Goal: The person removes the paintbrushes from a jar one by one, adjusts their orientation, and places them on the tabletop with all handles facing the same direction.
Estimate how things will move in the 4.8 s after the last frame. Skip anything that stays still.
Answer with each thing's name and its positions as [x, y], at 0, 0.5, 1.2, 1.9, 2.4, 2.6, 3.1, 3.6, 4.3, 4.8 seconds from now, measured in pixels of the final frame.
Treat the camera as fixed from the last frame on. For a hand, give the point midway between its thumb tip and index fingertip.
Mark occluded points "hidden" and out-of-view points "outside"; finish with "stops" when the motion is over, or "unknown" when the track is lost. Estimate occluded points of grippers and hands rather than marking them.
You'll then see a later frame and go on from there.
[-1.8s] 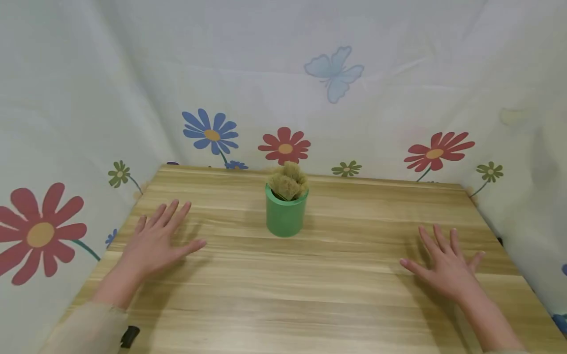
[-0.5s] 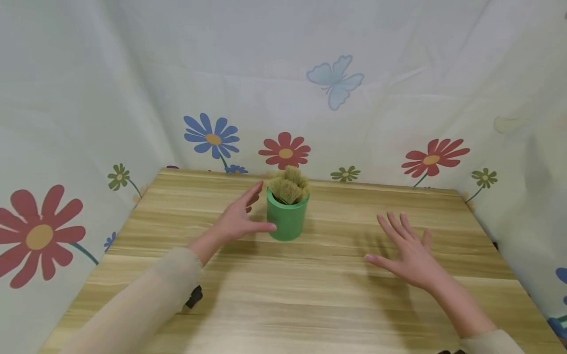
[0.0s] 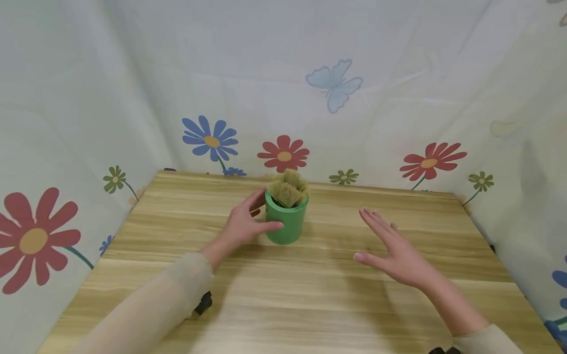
wide paintbrush with orange handle: hidden hidden hidden hidden hidden hidden [288, 194] [289, 193] [298, 185] [321, 174]
right hand: [350, 231] [332, 215] [310, 197] [298, 188] [289, 188] [285, 189] [283, 191] [284, 185] [312, 158] [342, 147]

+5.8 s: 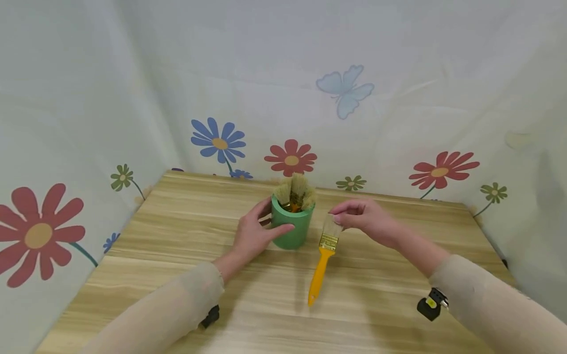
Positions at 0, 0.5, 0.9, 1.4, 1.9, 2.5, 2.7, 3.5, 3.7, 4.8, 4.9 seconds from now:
wide paintbrush with orange handle: [323, 259] [313, 282] [305, 292] [296, 303] stops
right hand: [326, 217] [310, 238] [303, 248] [295, 257] [291, 258] [309, 239] [319, 228] [320, 198] [316, 196] [311, 199] [312, 200]

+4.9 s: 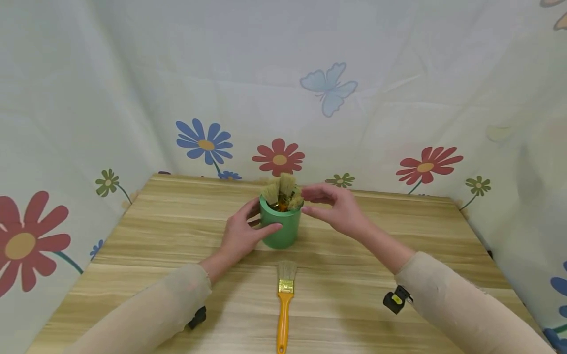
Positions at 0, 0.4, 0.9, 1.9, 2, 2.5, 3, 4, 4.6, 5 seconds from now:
narrow paintbrush with orange handle: [296, 203] [296, 203] [294, 204] [292, 201] [292, 198] [298, 192] [319, 179] [316, 271] [317, 294] [314, 301]
right hand: [297, 199] [292, 199] [286, 201] [288, 193] [289, 190] [304, 164] [334, 144] [315, 229] [312, 250] [310, 255]

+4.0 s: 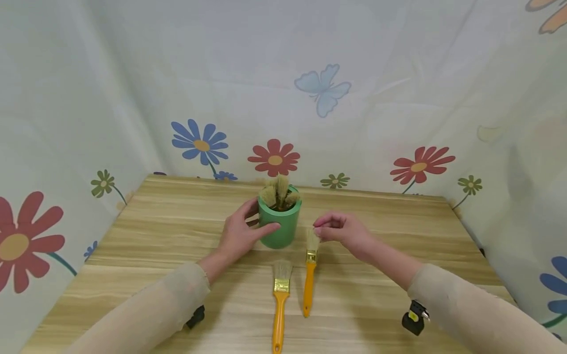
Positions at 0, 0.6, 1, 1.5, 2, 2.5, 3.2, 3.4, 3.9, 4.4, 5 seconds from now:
narrow paintbrush with orange handle: [311, 269] [312, 292] [309, 299] [309, 302] stops
right hand: [310, 228] [306, 249] [305, 254] [303, 257] [307, 249] [307, 212] [297, 194] [294, 194] [288, 196] [288, 193] [297, 181]

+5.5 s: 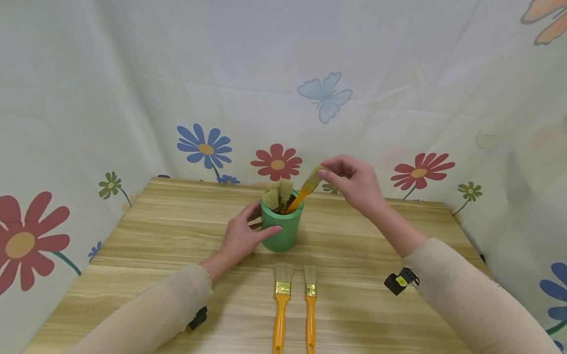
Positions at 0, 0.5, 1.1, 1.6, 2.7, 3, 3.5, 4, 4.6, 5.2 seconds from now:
narrow paintbrush with orange handle: [303, 194] [318, 184] [335, 211] [333, 246] [334, 285] [334, 294] [335, 302] [334, 307] stops
right hand: [315, 172] [335, 160] [343, 180] [333, 210] [326, 248] [325, 254] [327, 261] [325, 265] [324, 251] [315, 220]

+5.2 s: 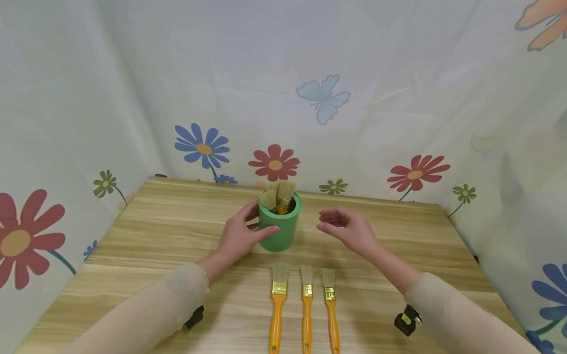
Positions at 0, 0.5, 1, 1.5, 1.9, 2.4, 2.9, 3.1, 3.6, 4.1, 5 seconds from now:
wide paintbrush with orange handle: [284, 198] [284, 198] [284, 198] [283, 198] [282, 198] [282, 197] [288, 192] [292, 187] [304, 178] [322, 196] [339, 254]
right hand: [313, 220] [299, 195] [287, 187] [280, 186] [277, 186] [278, 183] [291, 167] [298, 159] [319, 145] [336, 162] [341, 216]

